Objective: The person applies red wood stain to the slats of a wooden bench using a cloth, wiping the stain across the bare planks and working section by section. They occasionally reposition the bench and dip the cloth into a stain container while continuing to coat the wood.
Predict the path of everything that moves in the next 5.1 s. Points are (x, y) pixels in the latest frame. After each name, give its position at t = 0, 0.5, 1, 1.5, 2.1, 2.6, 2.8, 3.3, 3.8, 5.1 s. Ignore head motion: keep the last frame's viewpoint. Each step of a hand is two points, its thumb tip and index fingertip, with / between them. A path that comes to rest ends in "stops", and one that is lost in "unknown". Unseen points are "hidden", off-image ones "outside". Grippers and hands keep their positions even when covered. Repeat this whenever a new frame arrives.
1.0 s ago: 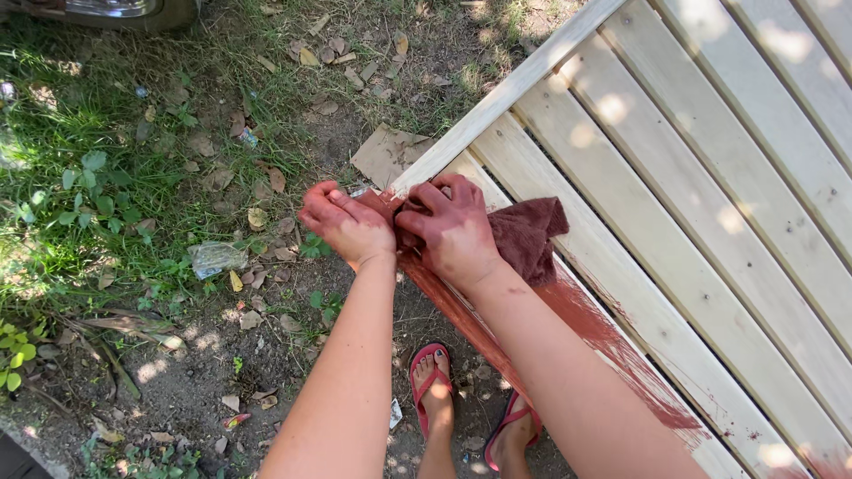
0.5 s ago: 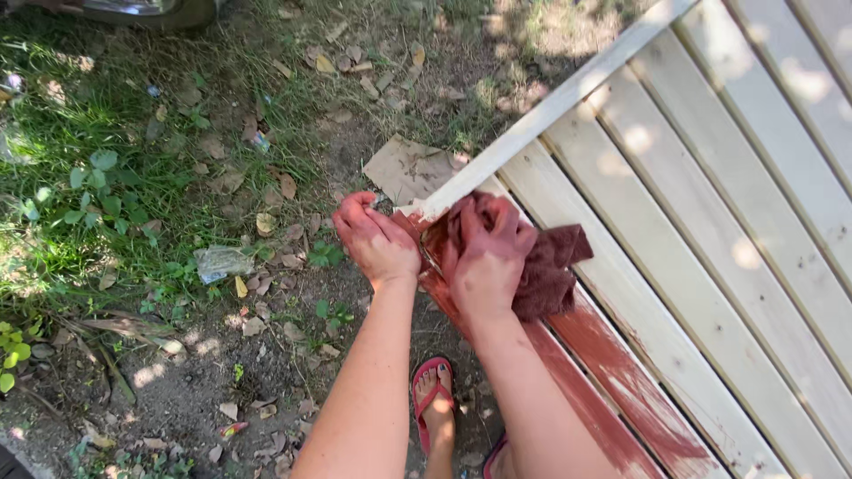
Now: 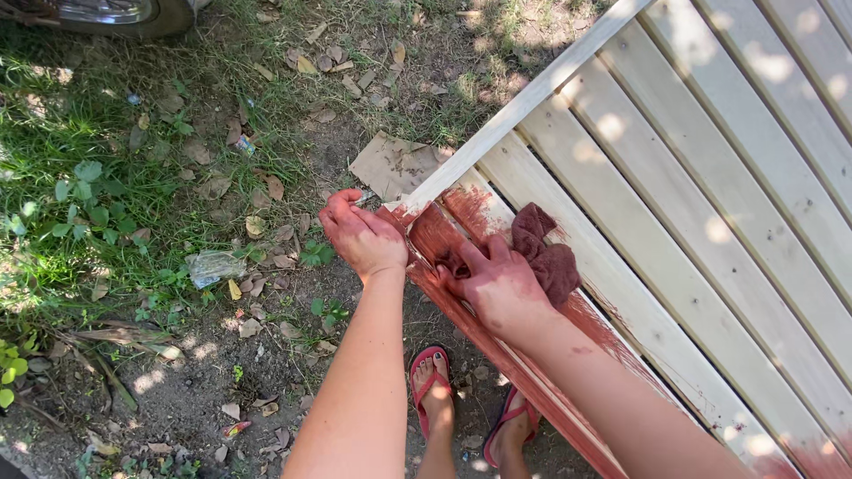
dark red stained cloth: (530, 255) (520, 251) (507, 240) (535, 256) (662, 418) outside outside (571, 340) (623, 461) (607, 280)
left hand: (353, 211)/(352, 194) (356, 210)/(355, 195) (357, 204)/(355, 191) (360, 226)/(340, 221) (519, 335)/(505, 315) (562, 358)/(563, 336) (561, 365)/(564, 344) (581, 386)/(573, 353) (567, 366)/(561, 341) (608, 453)/(568, 420)
right hand: (467, 290)/(438, 270) (451, 265)/(446, 200) (424, 248)/(434, 205) (475, 293)/(463, 264) (616, 472)/(599, 434) outside outside (553, 377)/(565, 348) outside/(628, 474) (571, 310)/(602, 266)

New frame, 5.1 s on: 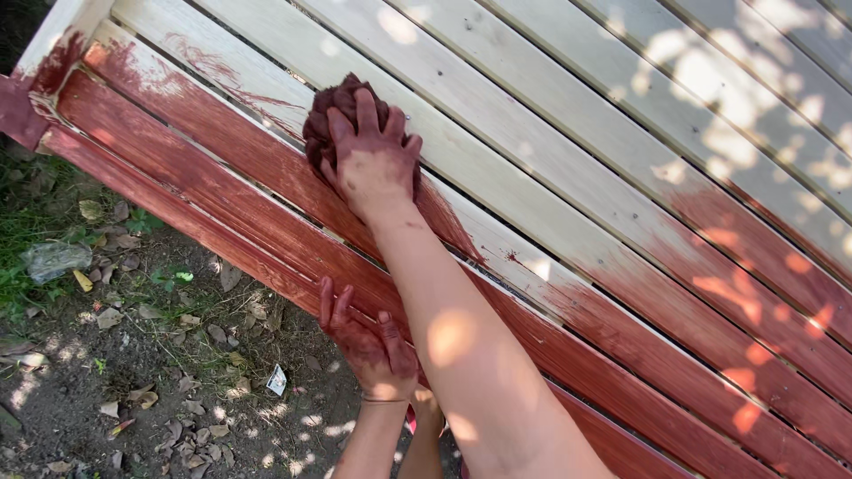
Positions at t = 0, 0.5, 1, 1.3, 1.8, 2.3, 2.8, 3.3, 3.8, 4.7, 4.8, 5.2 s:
dark red stained cloth: (351, 128) (561, 289) (561, 270) (391, 160) (185, 15) (475, 271) (222, 100) (296, 189) (341, 217) (315, 160) (252, 138) (119, 79)
left hand: (376, 309)/(338, 288) (270, 253)/(258, 270) (283, 246)/(263, 262) (300, 256)/(276, 268) (229, 204)/(203, 211) (215, 189)/(191, 200) (231, 197)/(204, 206) (218, 191)/(187, 195) (224, 197)/(207, 201) (231, 205)/(221, 202) (230, 206)/(219, 204) (220, 211)/(209, 206)
right hand: (327, 172)/(334, 110) (561, 318)/(561, 279) (546, 309)/(554, 264) (393, 204)/(379, 161) (186, 54)/(170, 12) (472, 292)/(453, 263) (244, 137)/(208, 100) (316, 220)/(281, 193) (356, 245)/(320, 211) (310, 182)/(289, 188) (244, 153)/(204, 142) (139, 127)/(86, 94)

